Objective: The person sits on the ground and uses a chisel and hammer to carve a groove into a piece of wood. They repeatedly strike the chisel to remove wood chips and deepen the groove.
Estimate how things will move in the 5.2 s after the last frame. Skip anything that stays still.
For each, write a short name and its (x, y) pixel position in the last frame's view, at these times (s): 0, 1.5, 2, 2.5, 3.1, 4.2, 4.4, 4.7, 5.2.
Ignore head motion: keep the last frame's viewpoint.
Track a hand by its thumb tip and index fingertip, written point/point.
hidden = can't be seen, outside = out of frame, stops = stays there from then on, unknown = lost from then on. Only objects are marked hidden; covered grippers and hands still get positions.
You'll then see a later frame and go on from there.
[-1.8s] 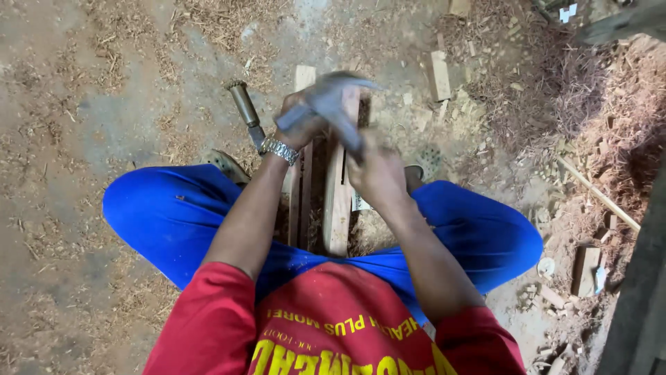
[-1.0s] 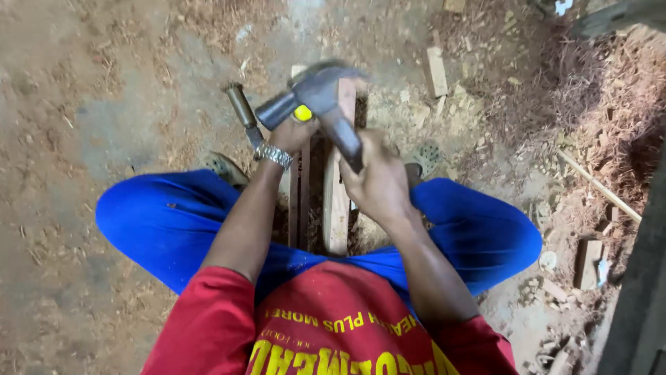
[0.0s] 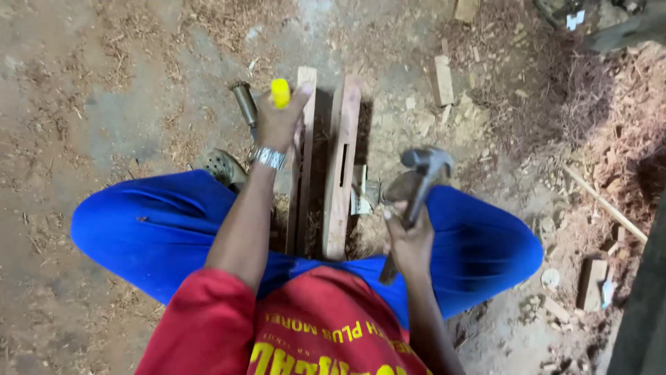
claw hammer: (418, 196) hidden hidden (550, 284) (546, 257) (562, 263) stops
yellow-handled chisel: (281, 98) (292, 102) (297, 121) stops
large chisel with round wooden handle: (247, 108) (247, 108) (255, 103) (240, 97) (226, 112) (270, 141) (275, 143) (284, 144) (283, 142)
left hand: (307, 92)/(296, 104) (318, 145)/(287, 103) (263, 109)/(248, 112) (252, 109)/(236, 104) (256, 109)/(242, 99) (298, 141)/(292, 135) (304, 142)/(297, 136) (317, 143)/(307, 138) (317, 142)/(306, 137)

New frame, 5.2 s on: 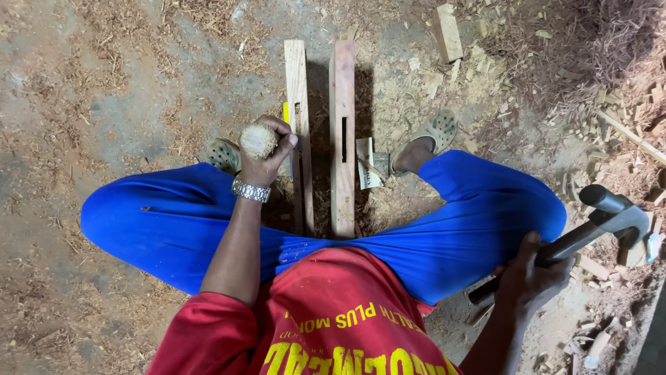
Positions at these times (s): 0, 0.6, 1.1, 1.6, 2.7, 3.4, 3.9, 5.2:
claw hammer: (574, 239) (573, 240) (574, 239) (544, 224) (306, 162) (317, 168) (313, 157) (394, 160)
large chisel with round wooden handle: (262, 142) (258, 136) (265, 131) (278, 136) hidden (276, 125) hidden (266, 127)
left hand: (296, 137)/(286, 133) (290, 131)/(281, 128) (295, 129)/(288, 124) (308, 136)/(299, 129) (310, 136)/(313, 123) (291, 129)/(310, 125) (282, 119)/(301, 120) (300, 120)/(290, 119)
right hand: (534, 233)/(542, 245) (532, 234)/(539, 247) (532, 233)/(541, 246) (498, 229)/(511, 239) (345, 197)/(345, 164) (340, 182)/(341, 151) (342, 186)/(344, 150) (388, 183)/(406, 176)

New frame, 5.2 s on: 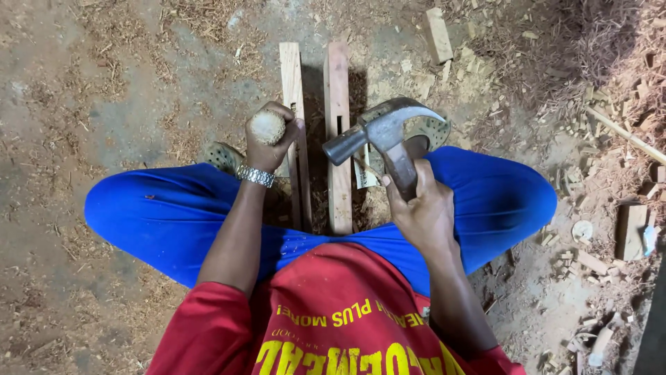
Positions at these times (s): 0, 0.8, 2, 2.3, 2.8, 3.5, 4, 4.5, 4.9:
claw hammer: (393, 154) (388, 158) (313, 141) (307, 147) (312, 138) (486, 134) (593, 184) (597, 182) (597, 181)
large chisel with round wooden handle: (268, 128) (266, 131) hidden hidden hidden (244, 123) (266, 138) (268, 115) (260, 115)
left hand: (301, 122)/(290, 121) (297, 122)/(288, 120) (310, 131)/(306, 120) (312, 129)/(309, 122) (312, 120)/(311, 117) (279, 121)/(269, 114) (296, 137)/(289, 126) (295, 118)/(290, 108) (289, 117)/(283, 107)
right hand: (388, 177)/(405, 170) (384, 181)/(403, 166) (342, 168)/(341, 140) (334, 169)/(338, 143) (343, 167)/(345, 139) (448, 156)/(472, 154) (543, 182)/(547, 184) stops

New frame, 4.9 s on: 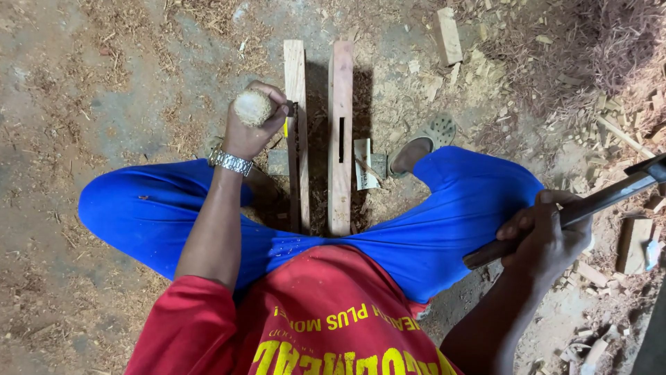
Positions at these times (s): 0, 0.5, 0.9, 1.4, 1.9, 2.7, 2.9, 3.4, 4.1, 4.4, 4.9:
claw hammer: (604, 197) (606, 198) (605, 197) (606, 197) (589, 186) (422, 158) (406, 150) (323, 123) (342, 132) (328, 109) (324, 116)
large chisel with round wooden handle: (257, 108) (269, 128) (271, 131) (268, 130) (274, 131) (273, 109) (276, 105) (284, 104) (294, 102) (302, 108) (302, 118)
left hand: (287, 112)/(280, 101) (297, 126)/(291, 116) (298, 127)/(292, 117) (297, 126)/(289, 117) (301, 128)/(296, 120) (301, 115)/(293, 106) (301, 112)/(294, 102) (308, 119)/(296, 91) (315, 118)/(307, 95) (313, 119)/(309, 97) (314, 121)/(308, 103)
right hand: (544, 196)/(547, 198) (545, 196)/(549, 197) (546, 196)/(548, 197) (546, 197)/(548, 197) (523, 188)/(527, 197) (404, 188)/(430, 183) (389, 180)/(417, 170) (340, 149)/(354, 128) (349, 159)/(366, 138) (347, 156)/(363, 131) (351, 160)/(359, 135)

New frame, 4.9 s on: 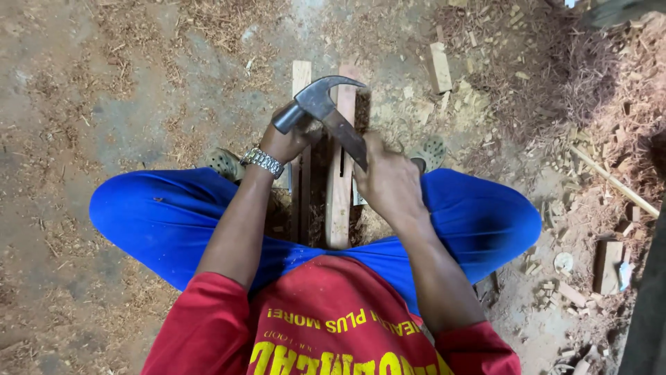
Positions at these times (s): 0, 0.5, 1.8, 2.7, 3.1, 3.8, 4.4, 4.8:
claw hammer: (337, 124) (335, 134) (374, 135) (364, 136) (361, 137) (327, 132) (327, 122) (413, 155)
large chisel with round wooden handle: (310, 127) (305, 135) (283, 121) (285, 109) (289, 106) hidden hidden (305, 105)
left hand: (322, 130)/(317, 114) (317, 135)/(309, 118) (309, 127)/(304, 116) (310, 116)/(302, 103) (312, 120)/(289, 98) (319, 131)/(298, 100) (322, 119)/(308, 98) (324, 119)/(313, 95)
right hand: (360, 166)/(369, 143) (353, 171)/(365, 151) (366, 167)/(386, 151) (361, 169)/(381, 153) (358, 170)/(378, 153) (358, 169)/(362, 146) (353, 164)/(361, 137) (346, 155)/(373, 128)

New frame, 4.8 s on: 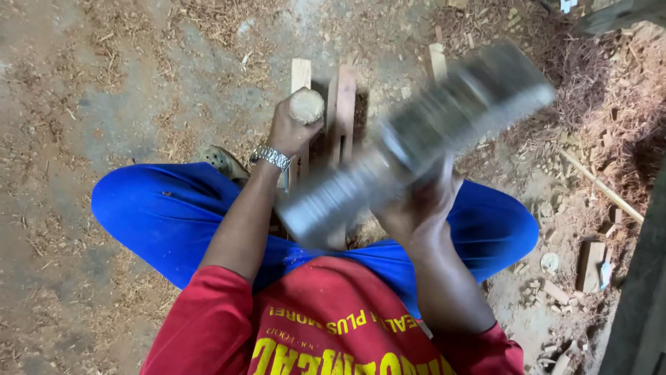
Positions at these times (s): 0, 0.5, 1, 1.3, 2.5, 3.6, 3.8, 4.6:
claw hammer: (421, 156) (348, 123) (342, 130) (362, 127) (426, 121) (331, 125) (409, 121) (352, 148)
large chisel with round wooden handle: (306, 107) (308, 119) (286, 114) (269, 110) (301, 104) (305, 110) (306, 112) (266, 83)
left hand: (325, 122)/(314, 98) (324, 118)/(316, 101) (328, 131)/(323, 117) (291, 115)/(288, 107) (323, 115)/(295, 93) (324, 128)/(315, 96) (326, 123)/(316, 101) (292, 86)/(273, 78)
right hand: (356, 154)/(384, 129) (349, 164)/(374, 143) (347, 168)/(360, 144) (351, 166)/(366, 154) (365, 144)/(396, 126) (340, 173)/(354, 157) (351, 158)/(375, 137) (340, 187)/(356, 174)

